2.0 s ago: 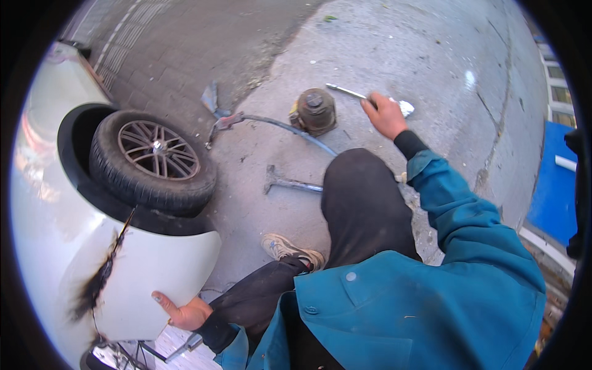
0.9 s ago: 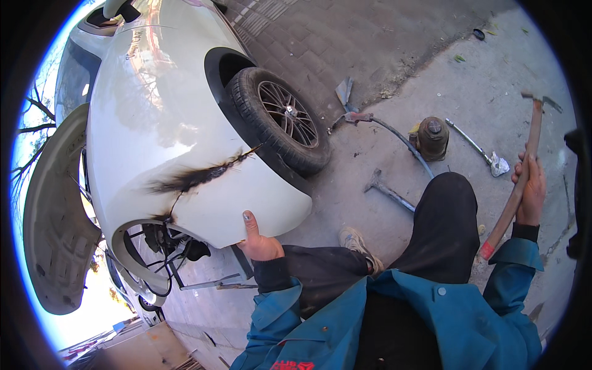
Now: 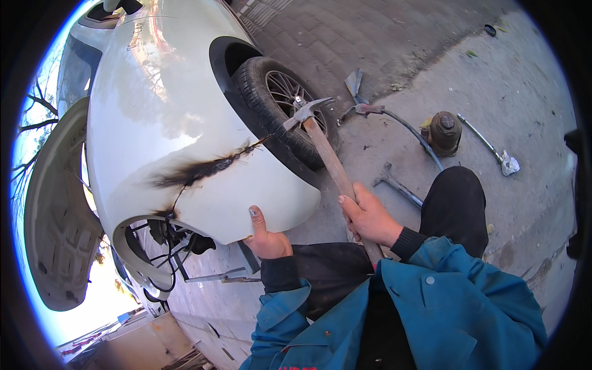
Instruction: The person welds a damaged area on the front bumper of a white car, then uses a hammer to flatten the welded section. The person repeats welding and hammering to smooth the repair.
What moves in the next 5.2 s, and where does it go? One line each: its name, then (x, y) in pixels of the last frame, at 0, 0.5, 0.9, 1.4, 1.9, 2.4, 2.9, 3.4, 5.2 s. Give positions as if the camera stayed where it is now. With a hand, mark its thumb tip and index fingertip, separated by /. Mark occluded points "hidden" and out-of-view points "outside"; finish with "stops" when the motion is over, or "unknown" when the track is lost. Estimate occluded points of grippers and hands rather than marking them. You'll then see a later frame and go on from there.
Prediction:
claw hammer with red-tipped wooden handle: (338, 174) (329, 176) (332, 176) (328, 176) (336, 171) (354, 170) (357, 169) (373, 161) (366, 168)
right hand: (341, 197)/(349, 202) (334, 203)/(344, 203) (335, 199)/(342, 202) (334, 199)/(342, 203) (339, 190)/(344, 195) (352, 182)/(355, 190) (352, 177)/(354, 185) (369, 165)/(368, 173) (359, 174)/(359, 181)

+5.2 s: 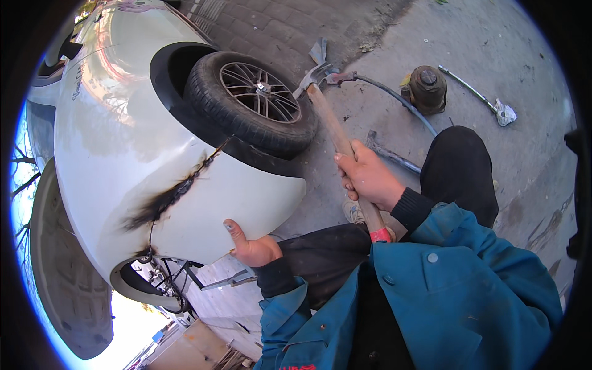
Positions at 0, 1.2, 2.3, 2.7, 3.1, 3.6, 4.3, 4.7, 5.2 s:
claw hammer with red-tipped wooden handle: (343, 148) (321, 166) (304, 174) (303, 174) (310, 167) (311, 172) (515, 62) hidden (406, 46)
left hand: (226, 221)/(216, 211) (229, 219)/(215, 211) (230, 218)/(214, 211) (231, 217)/(215, 211) (232, 218)/(213, 212) (234, 211)/(220, 205) (237, 212)/(222, 207) (238, 214)/(223, 208) (236, 220)/(224, 216)
right hand: (335, 157)/(338, 163) (318, 175)/(323, 186) (317, 201)/(325, 202) (316, 206)/(327, 202) (316, 199)/(324, 200) (312, 190)/(321, 192) (503, 62)/(506, 70) (525, 33)/(509, 25) (415, 57)/(404, 50)

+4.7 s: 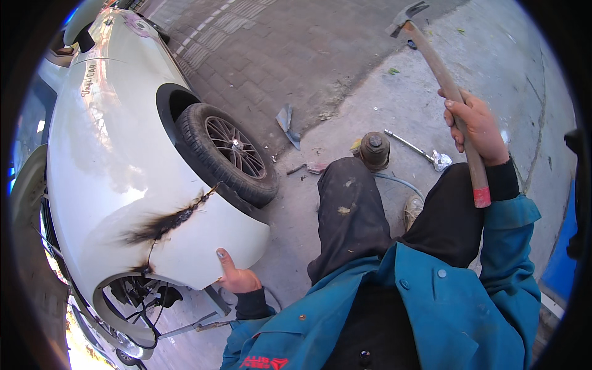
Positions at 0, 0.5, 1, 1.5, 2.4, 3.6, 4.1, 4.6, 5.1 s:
claw hammer with red-tipped wooden handle: (452, 95) (365, 114) (354, 139) (311, 131) (304, 194) (311, 168) (307, 165) (308, 159) (304, 152)
welding torch with cable: (315, 168) (315, 168) (315, 168) (315, 168) (324, 178) (325, 161) (385, 84) (384, 80) (458, 71)
left hand: (219, 250)/(202, 246) (216, 256)/(202, 254) (329, 199)/(304, 176) (321, 179)/(308, 179) (329, 200)/(344, 201) (320, 173)/(341, 172) (317, 155)/(340, 157) (317, 146)/(334, 150) (303, 139)/(319, 142)
right hand: (448, 100)/(439, 95) (367, 126)/(359, 120) (364, 149)/(349, 152) (322, 130)/(323, 139) (340, 179)/(335, 174) (341, 167)/(338, 165) (389, 99)/(393, 99) (384, 92)/(381, 90) (450, 82)/(440, 80)

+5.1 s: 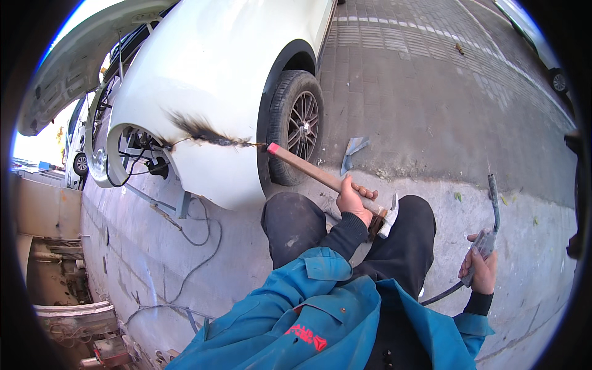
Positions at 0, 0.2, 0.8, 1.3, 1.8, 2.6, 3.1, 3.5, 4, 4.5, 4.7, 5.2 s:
claw hammer with red-tipped wooden handle: (335, 184) (336, 178) (329, 173) (325, 171) (304, 162) (338, 177) stops
welding torch with cable: (482, 248) (474, 248) (389, 202) (340, 184) (317, 176) (319, 176) (308, 176) stops
left hand: (346, 175)/(353, 188) (346, 169)/(355, 183) (346, 164)/(352, 179) (343, 173)/(352, 174) (340, 182)/(348, 180) (99, 92)/(106, 96) (108, 90)/(115, 97) stops
right hand: (473, 248)/(470, 239) (464, 251)/(461, 238) (379, 213)/(379, 203) (334, 197)/(340, 199) (312, 190)/(309, 178) (311, 188)/(317, 193) (300, 189)/(312, 196) (298, 189)/(309, 198) (296, 189)/(307, 199) (298, 187)/(309, 197) (298, 187)/(311, 198) (296, 190)/(305, 197)

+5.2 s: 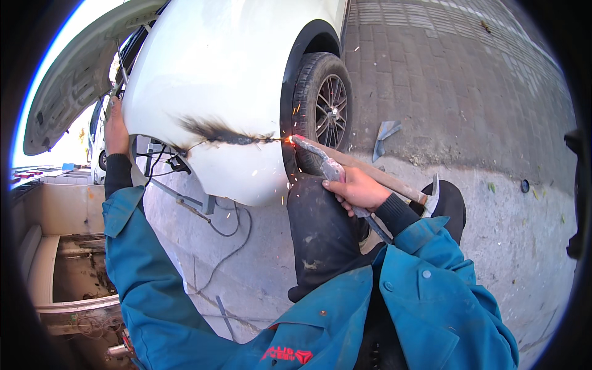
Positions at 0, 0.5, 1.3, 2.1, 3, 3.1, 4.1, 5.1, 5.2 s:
claw hammer with red-tipped wooden handle: (369, 169) (369, 169) (369, 169) (369, 169) (369, 169) (369, 169) (369, 169) (364, 198) (367, 200)
welding torch with cable: (333, 171) (334, 170) (332, 172) (334, 171) (331, 171) (331, 171) (369, 157) (415, 161) (434, 163)
left hand: (113, 99)/(126, 102) (113, 99)/(125, 103) (114, 100)/(124, 102) (111, 101)/(122, 101) (111, 101)/(122, 103) (111, 101)/(122, 103) (113, 102)/(122, 104) (375, 205)/(370, 192) (374, 203)/(370, 193)
right hand: (325, 186)/(335, 193) (325, 184)/(337, 196) (324, 184)/(331, 188) (325, 184)/(337, 195) (323, 184)/(332, 190) (323, 184)/(333, 190) (360, 167)/(358, 169) (409, 164)/(401, 167) (434, 161)/(421, 161)

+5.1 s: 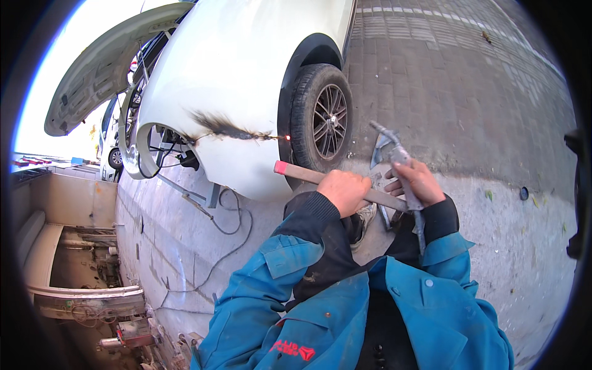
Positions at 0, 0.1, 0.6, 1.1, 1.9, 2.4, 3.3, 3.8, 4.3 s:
claw hammer with red-tipped wooden handle: (347, 188) (348, 188) (324, 185) (358, 161) (357, 187) (342, 184) (346, 178) (343, 181) (331, 189)
welding torch with cable: (402, 161) (421, 162) (472, 216) (469, 204) stops
left hand: (364, 202)/(359, 190) (363, 200)/(359, 190) (332, 190)/(329, 182) (369, 162)/(371, 146) (153, 75)/(143, 78) (152, 76)/(149, 80) (145, 77)/(142, 83) stops
right hand: (396, 163)/(389, 167) (419, 159)/(408, 161) (471, 214)/(470, 217) (403, 173)/(391, 168) (351, 180)/(346, 189) (331, 174)/(330, 184) (336, 166)/(334, 177) (328, 172)/(328, 183) (322, 181)/(323, 191)

